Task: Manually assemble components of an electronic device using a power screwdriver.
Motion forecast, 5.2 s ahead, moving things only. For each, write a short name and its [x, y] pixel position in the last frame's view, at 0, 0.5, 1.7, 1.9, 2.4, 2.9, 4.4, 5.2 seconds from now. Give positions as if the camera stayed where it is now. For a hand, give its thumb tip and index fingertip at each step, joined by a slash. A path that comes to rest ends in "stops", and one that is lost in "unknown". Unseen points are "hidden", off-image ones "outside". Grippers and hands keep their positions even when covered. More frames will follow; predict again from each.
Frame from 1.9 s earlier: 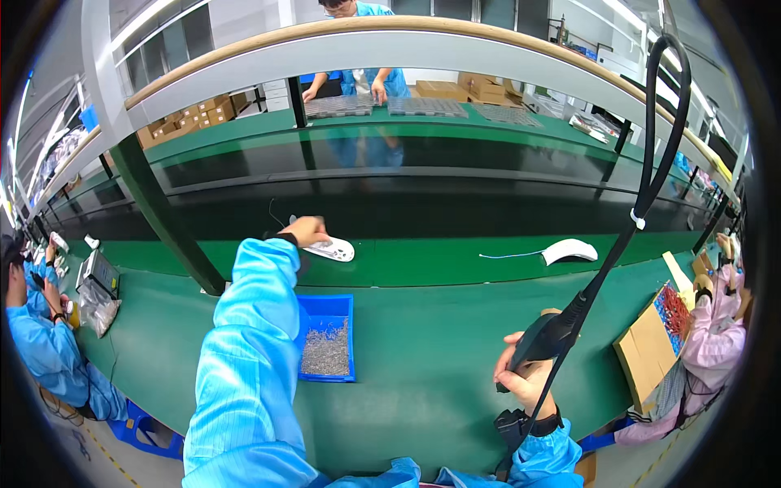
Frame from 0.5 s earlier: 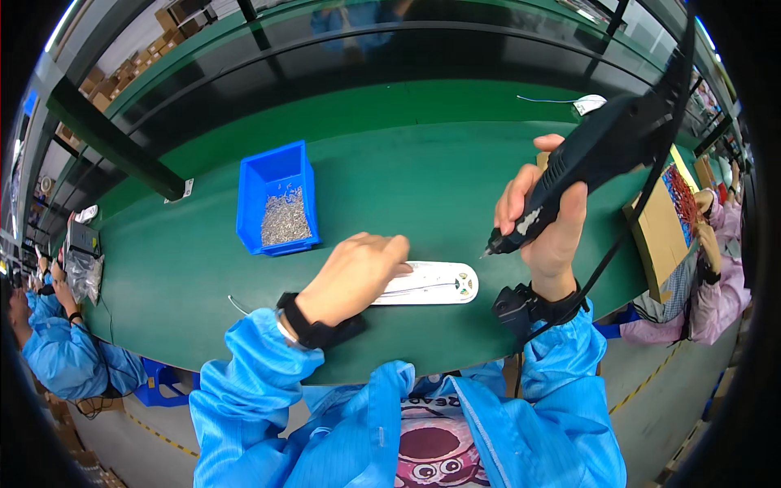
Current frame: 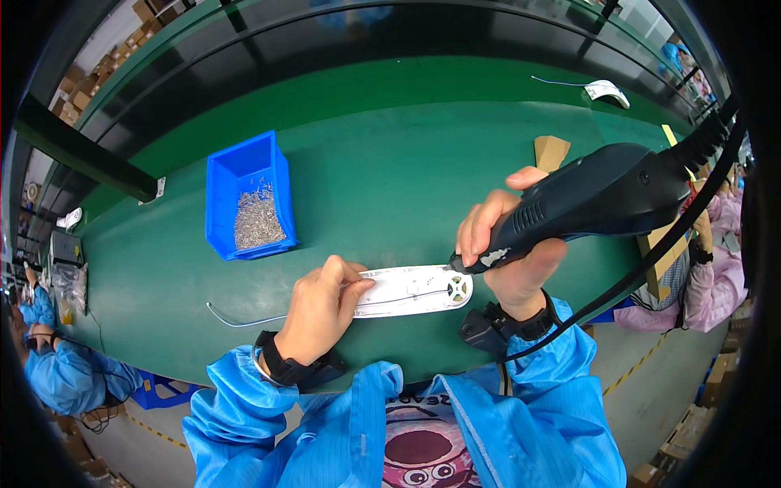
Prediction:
black power screwdriver: [580, 201] [565, 198] [607, 255] [609, 255] [590, 249] [555, 237] [591, 255] [590, 272]
left hand: [363, 282]/[352, 281] [365, 285]/[354, 282] [419, 313]/[406, 305] [418, 316]/[406, 303] [261, 220]/[260, 210] [260, 221]/[256, 218] [406, 313]/[401, 302] [411, 324]/[398, 236]
right hand: [569, 257]/[504, 174] [547, 252]/[487, 177] [597, 358]/[500, 229] [590, 354]/[494, 229] [560, 337]/[486, 212] [536, 308]/[465, 206] [605, 322]/[511, 202] [570, 327]/[512, 234]

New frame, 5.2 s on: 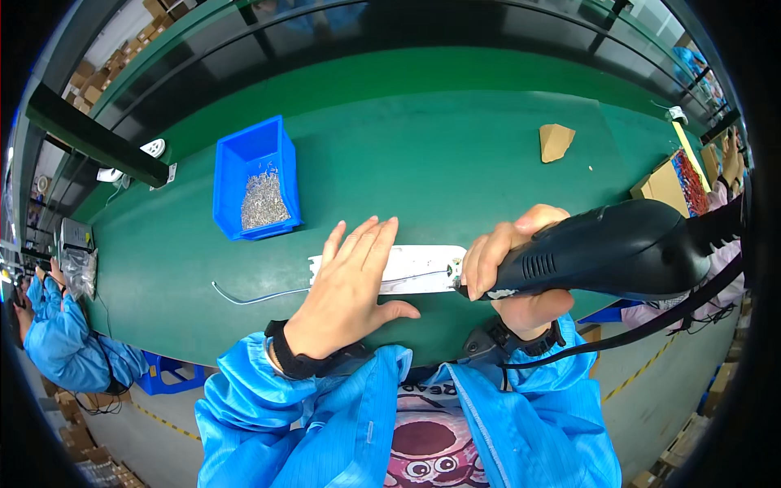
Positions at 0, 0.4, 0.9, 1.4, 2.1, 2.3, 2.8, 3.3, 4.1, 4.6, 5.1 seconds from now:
black power screwdriver: [596, 254] [583, 248] [572, 244] [569, 242] [596, 225] [639, 191] [596, 166] [585, 180] [572, 154] [555, 120] [555, 116]
white curved plastic housing with wire: [393, 270] [391, 269] [387, 264] [389, 263] [378, 262] [340, 130] [348, 43] [449, 38] stops
white curved plastic housing with wire: [110, 174] [110, 174] [110, 174] [110, 174] [110, 174] [110, 174] [110, 174] [168, 122] [195, 183] [362, 282] [362, 282]
left hand: [413, 312]/[400, 219] [405, 302]/[400, 241] [404, 298]/[400, 238] [401, 295]/[397, 240] [402, 286]/[396, 233] [398, 179]/[396, 114] [374, 70]/[353, 42] [196, 114]/[196, 103] [200, 227]/[207, 147] [371, 247]/[378, 222] [264, 198]/[262, 195]
right hand: [573, 313]/[514, 215] [567, 307]/[507, 209] [571, 310]/[512, 207] [564, 309]/[502, 213] [593, 288]/[535, 174] [671, 247]/[600, 145] [585, 213]/[542, 147] [558, 224]/[531, 155] [524, 204]/[521, 131] [523, 184]/[492, 118] [530, 185]/[483, 120]

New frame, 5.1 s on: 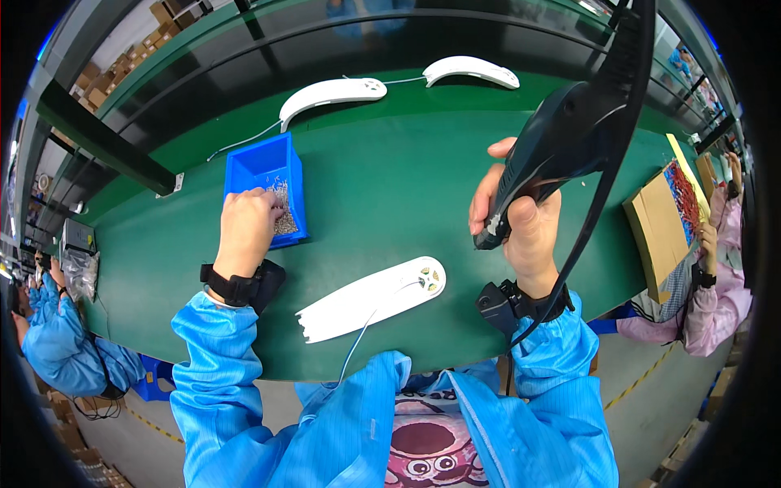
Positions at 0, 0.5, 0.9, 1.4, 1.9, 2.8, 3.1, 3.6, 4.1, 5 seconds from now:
black power screwdriver: [555, 149] [542, 153] [566, 239] [542, 261] [528, 201] [494, 174] [493, 176] [478, 171] [560, 244] [397, 127]
white curved plastic housing with wire: [372, 299] [372, 299] [372, 299] [372, 299] [372, 299] [363, 291] [364, 291] [363, 286] [342, 281] [342, 281]
white curved plastic housing with wire: [332, 93] [332, 93] [332, 93] [332, 93] [332, 93] [332, 93] [332, 93] [332, 93] [332, 93] [384, 87]
left hand: [276, 211]/[274, 208] [272, 205]/[267, 205] [354, 299]/[347, 290] [374, 301]/[367, 292] [353, 295]/[341, 290] [337, 306]/[330, 298] [339, 305]/[330, 296] [338, 300]/[330, 293] [368, 293]/[366, 293] [295, 324]/[288, 326]
right hand: [532, 211]/[491, 149] [506, 217]/[454, 153] [616, 302]/[508, 144] [533, 348]/[432, 206] [507, 263]/[433, 161] [438, 220]/[406, 167] [438, 222]/[406, 169] [422, 217]/[397, 174] [597, 293]/[516, 149] [395, 97]/[388, 79]

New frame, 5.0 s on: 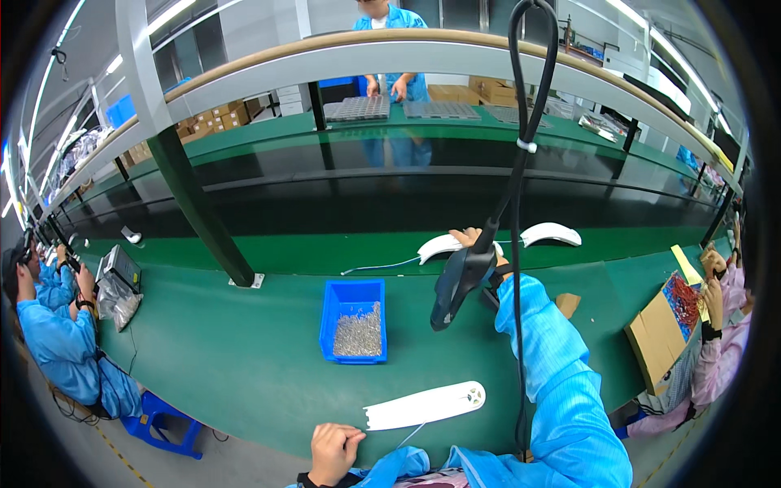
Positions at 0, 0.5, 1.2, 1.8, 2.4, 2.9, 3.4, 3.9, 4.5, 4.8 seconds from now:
black power screwdriver: [461, 278] [461, 278] [549, 329] [594, 401] [589, 406] [585, 404] [557, 365] [548, 358] [551, 373] [539, 358]
white curved plastic housing with wire: [456, 243] [472, 239] stops
left hand: [361, 434]/[355, 435] [357, 438]/[354, 438] [434, 400]/[445, 413] [452, 406]/[462, 418] [453, 404]/[467, 412] [448, 406]/[467, 413] [409, 424]/[412, 414] [403, 402]/[404, 393] [402, 408]/[407, 399] [410, 405]/[411, 398]
right hand: [463, 252]/[459, 234] [464, 256]/[467, 223] [511, 395]/[498, 340] [579, 458]/[563, 379] [566, 466]/[548, 389] [569, 463]/[546, 382] [543, 404]/[501, 348] [527, 396]/[482, 347] [502, 407]/[477, 364] [496, 402]/[473, 352]

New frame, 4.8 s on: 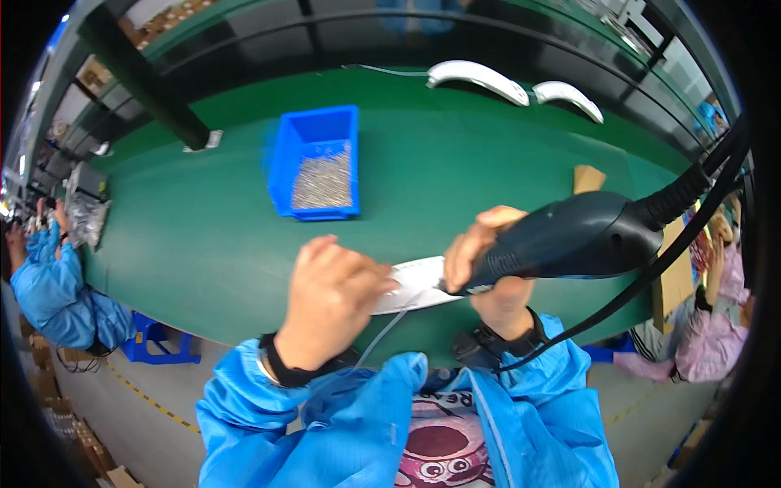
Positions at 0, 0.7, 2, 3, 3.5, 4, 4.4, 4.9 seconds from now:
black power screwdriver: [564, 240] [589, 268] [630, 274] [599, 252] [591, 252] [591, 246] [581, 247] [618, 189]
white curved plastic housing with wire: [409, 285] [407, 279] [407, 279] [419, 284] [420, 284] [418, 280] [419, 275] [309, 187]
left hand: [388, 285]/[389, 273] [451, 315]/[452, 304] [451, 320]/[450, 317] [406, 316]/[400, 259] [404, 314]/[396, 263] [400, 309]/[396, 257] [406, 303]/[398, 254] [267, 224]/[258, 163]
right hand: [513, 300]/[479, 212] [616, 321]/[553, 222] [635, 338]/[570, 242] [576, 304]/[528, 218] [557, 304]/[516, 222] [549, 298]/[514, 220] [543, 302]/[506, 218] [599, 226]/[564, 179]

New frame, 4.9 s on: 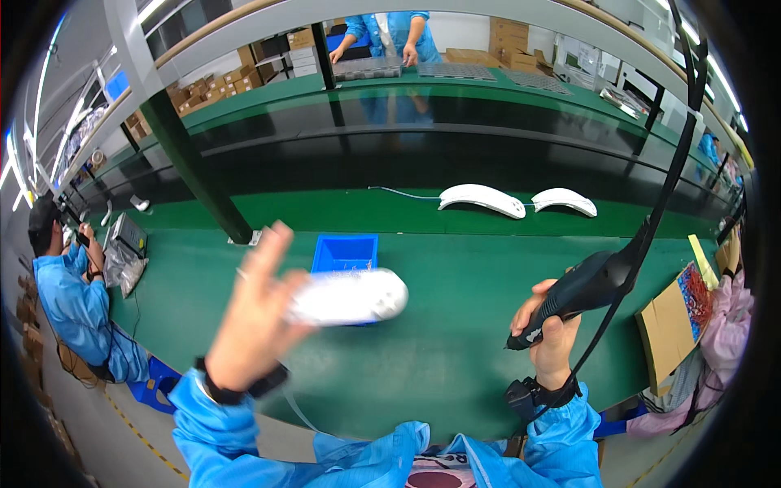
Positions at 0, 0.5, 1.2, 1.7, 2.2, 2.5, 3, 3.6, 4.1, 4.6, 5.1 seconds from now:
black power screwdriver: [578, 290] [590, 294] [556, 282] [543, 297] [502, 274] [453, 281] [459, 282] [460, 282] [468, 263] stops
white curved plastic housing with wire: [338, 298] [347, 174] [340, 191] stops
left hand: [305, 322]/[304, 280] [327, 187]/[333, 156] [359, 304]/[355, 291] [359, 294]/[357, 293] [361, 288]/[357, 290] [356, 284]/[353, 283] [355, 292]/[354, 289] [354, 292]/[352, 290] [359, 295]/[358, 291] [356, 294]/[354, 291] [354, 299]/[350, 299]
right hand: [555, 325]/[537, 287] [522, 331]/[535, 295] [508, 318]/[518, 290] [521, 315]/[538, 260] [499, 278]/[509, 233] [472, 289]/[460, 250] [483, 299]/[462, 259] [480, 297]/[460, 257] [514, 242]/[510, 236] [507, 252]/[504, 248] [506, 253]/[504, 244]

